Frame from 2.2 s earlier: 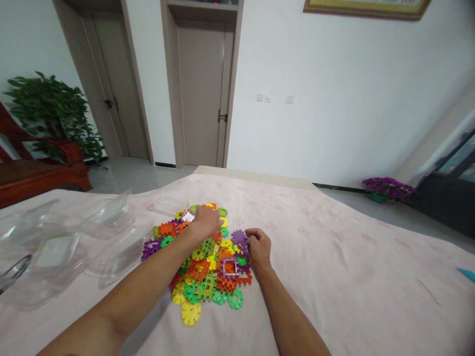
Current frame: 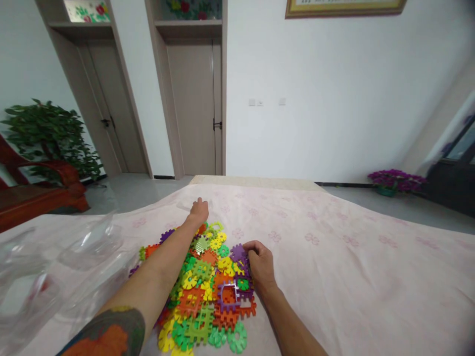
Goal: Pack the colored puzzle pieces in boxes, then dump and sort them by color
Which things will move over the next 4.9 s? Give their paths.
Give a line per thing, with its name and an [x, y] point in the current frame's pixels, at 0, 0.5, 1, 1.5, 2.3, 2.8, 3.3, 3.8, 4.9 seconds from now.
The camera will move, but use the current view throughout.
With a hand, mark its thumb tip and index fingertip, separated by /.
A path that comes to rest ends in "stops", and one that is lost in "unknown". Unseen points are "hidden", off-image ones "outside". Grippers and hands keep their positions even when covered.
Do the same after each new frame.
clear plastic box: [99, 288] [99, 288] [99, 288] [112, 277] [122, 268] [134, 241] [171, 216] [165, 218] [165, 218]
pile of colorful puzzle pieces: [199, 282] [199, 282] [199, 282] [199, 282] [199, 282] [199, 282] [199, 282] [192, 280] [163, 294]
left hand: [211, 211]/[207, 205] [194, 226]/[202, 222] [91, 308]/[93, 277] [94, 298]/[107, 281] [109, 286]/[115, 274] [119, 267]/[123, 255] [163, 224]/[166, 220] [150, 252]/[152, 244] [133, 269]/[133, 257]
right hand: [252, 254]/[244, 250] [251, 255]/[244, 249] [250, 255]/[243, 249] [250, 255]/[243, 249] [250, 255]/[244, 249] [250, 255]/[243, 249] [251, 254]/[244, 248] [222, 258]/[219, 251] unknown

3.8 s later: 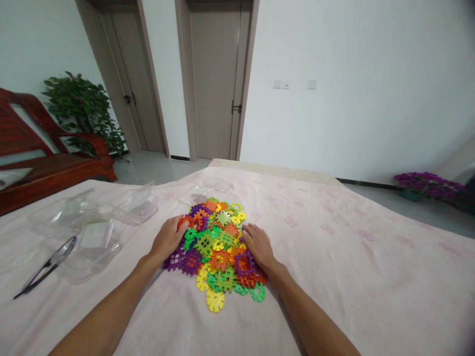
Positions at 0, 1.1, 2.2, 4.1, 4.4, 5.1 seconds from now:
pile of colorful puzzle pieces: [217, 247] [194, 254] [190, 260] [210, 264] [211, 264] [219, 259]
left hand: [185, 220]/[184, 214] [172, 231]/[169, 222] [173, 232]/[170, 223] [198, 209]/[196, 206] [212, 212]/[216, 211] [234, 204]/[234, 204]

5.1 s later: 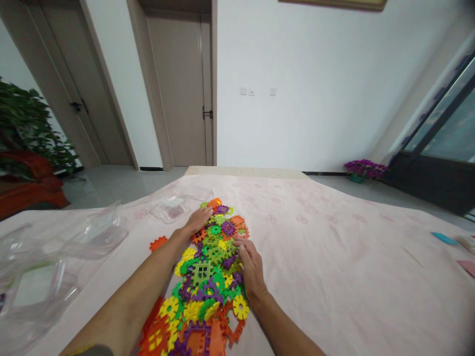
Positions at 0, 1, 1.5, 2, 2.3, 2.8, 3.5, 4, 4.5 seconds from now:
pile of colorful puzzle pieces: [206, 272] [207, 265] [228, 245] [227, 242] [233, 235] [233, 237] [231, 238] [234, 244] [230, 245]
left hand: [215, 211]/[216, 210] [181, 335]/[186, 273] [218, 235]/[216, 219] [184, 247]/[183, 238] [204, 233]/[205, 224] [201, 330]/[210, 270] [240, 248]/[236, 225] [216, 217]/[215, 210] [199, 225]/[204, 222]
right hand: [242, 245]/[233, 246] [205, 342]/[192, 296] [245, 232]/[241, 216] outside/[184, 320] [215, 281]/[217, 265] [269, 222]/[266, 215] [256, 238]/[253, 225] [269, 225]/[262, 220] [260, 227]/[248, 225]

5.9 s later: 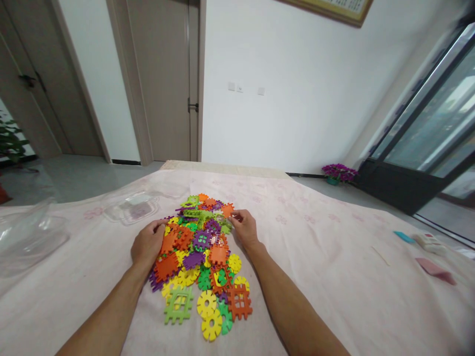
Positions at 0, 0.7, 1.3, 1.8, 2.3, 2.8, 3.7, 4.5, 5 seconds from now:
solid orange square piece: [228, 211] [255, 212] [253, 216] [253, 216] [253, 216] [253, 216] [253, 216] hidden hidden
solid orange square piece: [219, 255] [219, 255] [219, 255] [219, 258] [247, 217] [254, 215] stops
orange square frame piece: hidden hidden hidden hidden [219, 242] [219, 242] [220, 243] [242, 219] [258, 220]
right hand: [233, 218]/[232, 215] [261, 219]/[257, 215] [230, 233]/[230, 233] [223, 255]/[227, 249] [251, 219]/[252, 219] [257, 216]/[257, 214] [225, 245]/[225, 237] [244, 214]/[243, 214] [266, 216]/[265, 212]

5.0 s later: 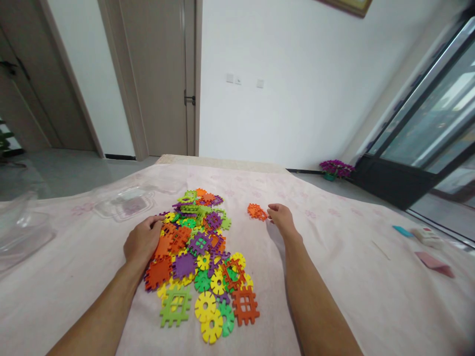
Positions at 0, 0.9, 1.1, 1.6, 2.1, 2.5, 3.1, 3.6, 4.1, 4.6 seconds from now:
small orange square piece: [216, 241] [214, 241] [213, 232] [253, 210] stops
orange square frame piece: [233, 275] [233, 275] [233, 275] [233, 275] [233, 275] [232, 287] [236, 229] [266, 217] [266, 210] [274, 223]
right hand: [266, 210]/[266, 206] [221, 246]/[224, 241] [222, 232]/[227, 230] [259, 209]/[261, 209] [244, 242]/[239, 226] [230, 280]/[224, 255] [237, 223]/[235, 227] [258, 217]/[261, 211] [264, 211]/[264, 212] [248, 242]/[243, 233]

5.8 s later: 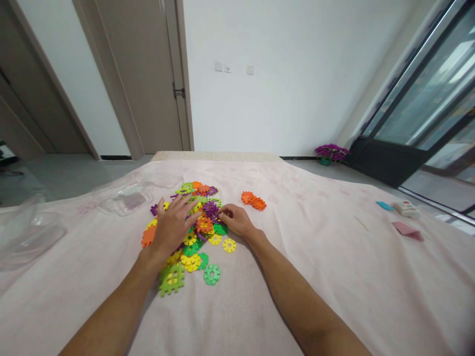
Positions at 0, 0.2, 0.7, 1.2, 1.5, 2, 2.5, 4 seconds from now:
orange window grid piece: [206, 225] [207, 226] [208, 222] [247, 198] stops
purple square frame piece: hidden hidden hidden [218, 223] [218, 223] [217, 217] [238, 196] [286, 205]
left hand: [195, 213]/[198, 204] [167, 209]/[170, 205] [157, 212]/[160, 210] stops
right hand: [220, 217]/[219, 215] [211, 225]/[211, 217] [214, 218]/[217, 217] [254, 196]/[256, 195] [243, 202]/[242, 199] [223, 216]/[216, 209] [244, 197]/[245, 196] [215, 217]/[210, 203]

